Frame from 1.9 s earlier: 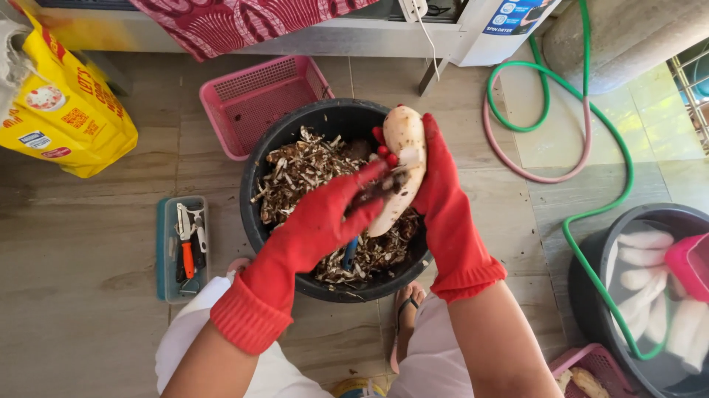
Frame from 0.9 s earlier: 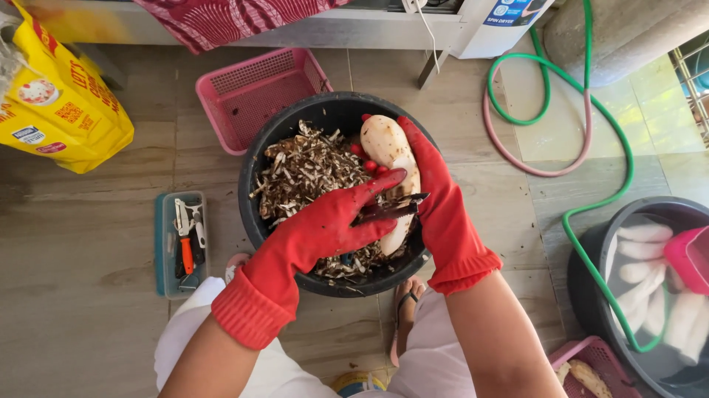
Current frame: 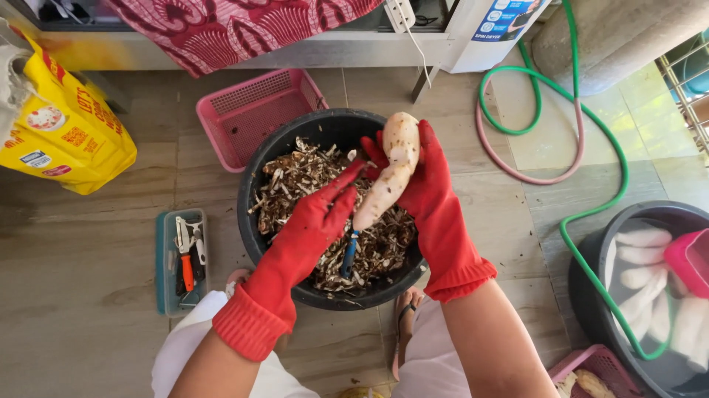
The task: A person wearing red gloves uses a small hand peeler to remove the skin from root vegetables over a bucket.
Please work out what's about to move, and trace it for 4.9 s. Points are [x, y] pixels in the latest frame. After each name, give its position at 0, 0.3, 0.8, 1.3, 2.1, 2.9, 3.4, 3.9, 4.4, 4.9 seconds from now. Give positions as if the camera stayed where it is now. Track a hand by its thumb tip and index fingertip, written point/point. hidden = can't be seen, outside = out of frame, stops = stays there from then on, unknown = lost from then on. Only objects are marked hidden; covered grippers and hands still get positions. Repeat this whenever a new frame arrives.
peeled white cassava root: [393, 172] [396, 167] [488, 160] outside [590, 378] stops
yellow-handled knife: hidden hidden [322, 251] [316, 271] [318, 282] [335, 226] [342, 236] [321, 224] [315, 178] [343, 138]
blue hand peeler: [350, 250] [350, 250] [350, 250] [350, 250] [350, 250] [350, 250] [350, 250] [326, 197] [325, 186] [324, 171]
brown-skinned cassava root: hidden hidden hidden hidden hidden hidden [395, 215] [393, 213] [367, 184] [367, 172]
left hand: [352, 189]/[365, 166] [328, 178]/[326, 178] [334, 214]/[320, 210] [317, 240]/[316, 242] [330, 256]/[324, 255] [350, 233]/[338, 235] [354, 238]/[344, 243] [334, 214]/[324, 223] [316, 182]/[312, 180] [330, 147]/[339, 108]
right hand: [428, 128]/[396, 129] [438, 135]/[419, 139] [551, 157]/[533, 156] [650, 339]/[618, 314] outside [416, 224]/[421, 221] [396, 226]/[402, 236] [372, 228]/[390, 229] [350, 200]/[359, 192] [352, 196]/[356, 167]

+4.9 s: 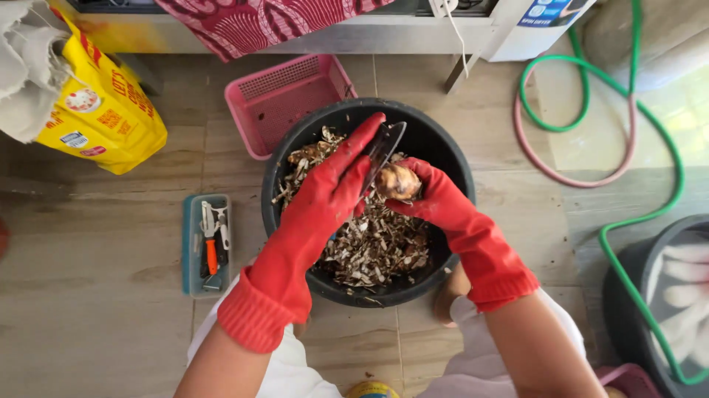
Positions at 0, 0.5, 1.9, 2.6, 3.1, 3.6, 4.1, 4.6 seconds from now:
yellow-handled knife: [379, 157] [375, 172] [368, 136] [438, 141] [440, 149] [421, 157] [293, 184] [299, 214]
blue hand peeler: [347, 189] [355, 162] [355, 162] [355, 162] [355, 162] [355, 162] [355, 162] [357, 171]
brown-skinned cassava root: [398, 182] [410, 192] [442, 128] [419, 172] [420, 173] [421, 164] [418, 139] [422, 150]
left hand: [364, 166]/[376, 124] [415, 211]/[402, 141] [373, 161]/[368, 109] [442, 193]/[431, 116] [442, 189]/[435, 124] [418, 172]/[416, 134] [326, 206]/[308, 197] [337, 201]/[325, 203]
right hand: [381, 210]/[387, 179] [388, 198]/[386, 169] [436, 119]/[424, 120] [434, 145]/[402, 149] [437, 155]/[414, 160] [440, 140]/[414, 152] [416, 138]/[419, 130] [429, 157]/[419, 145]

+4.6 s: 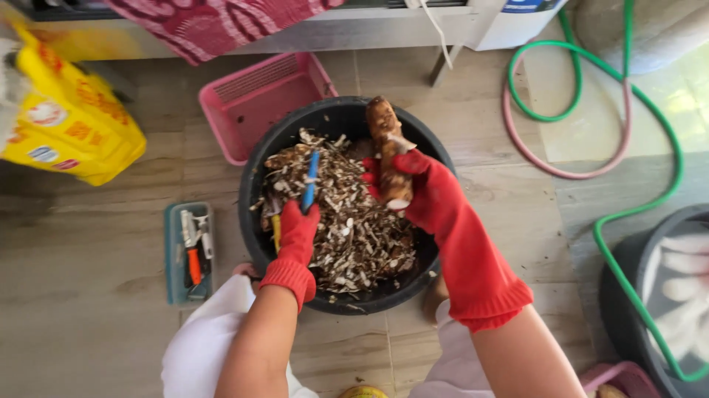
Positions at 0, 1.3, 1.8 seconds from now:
blue hand peeler: [310, 184] [281, 190] [256, 168]
brown-skinned cassava root: [390, 153] [379, 181] [376, 192]
left hand: [315, 204]/[304, 207] [341, 215]/[342, 200] [320, 188]/[317, 181]
right hand: [393, 163]/[383, 149] [372, 205]/[374, 169] [374, 217]/[376, 177]

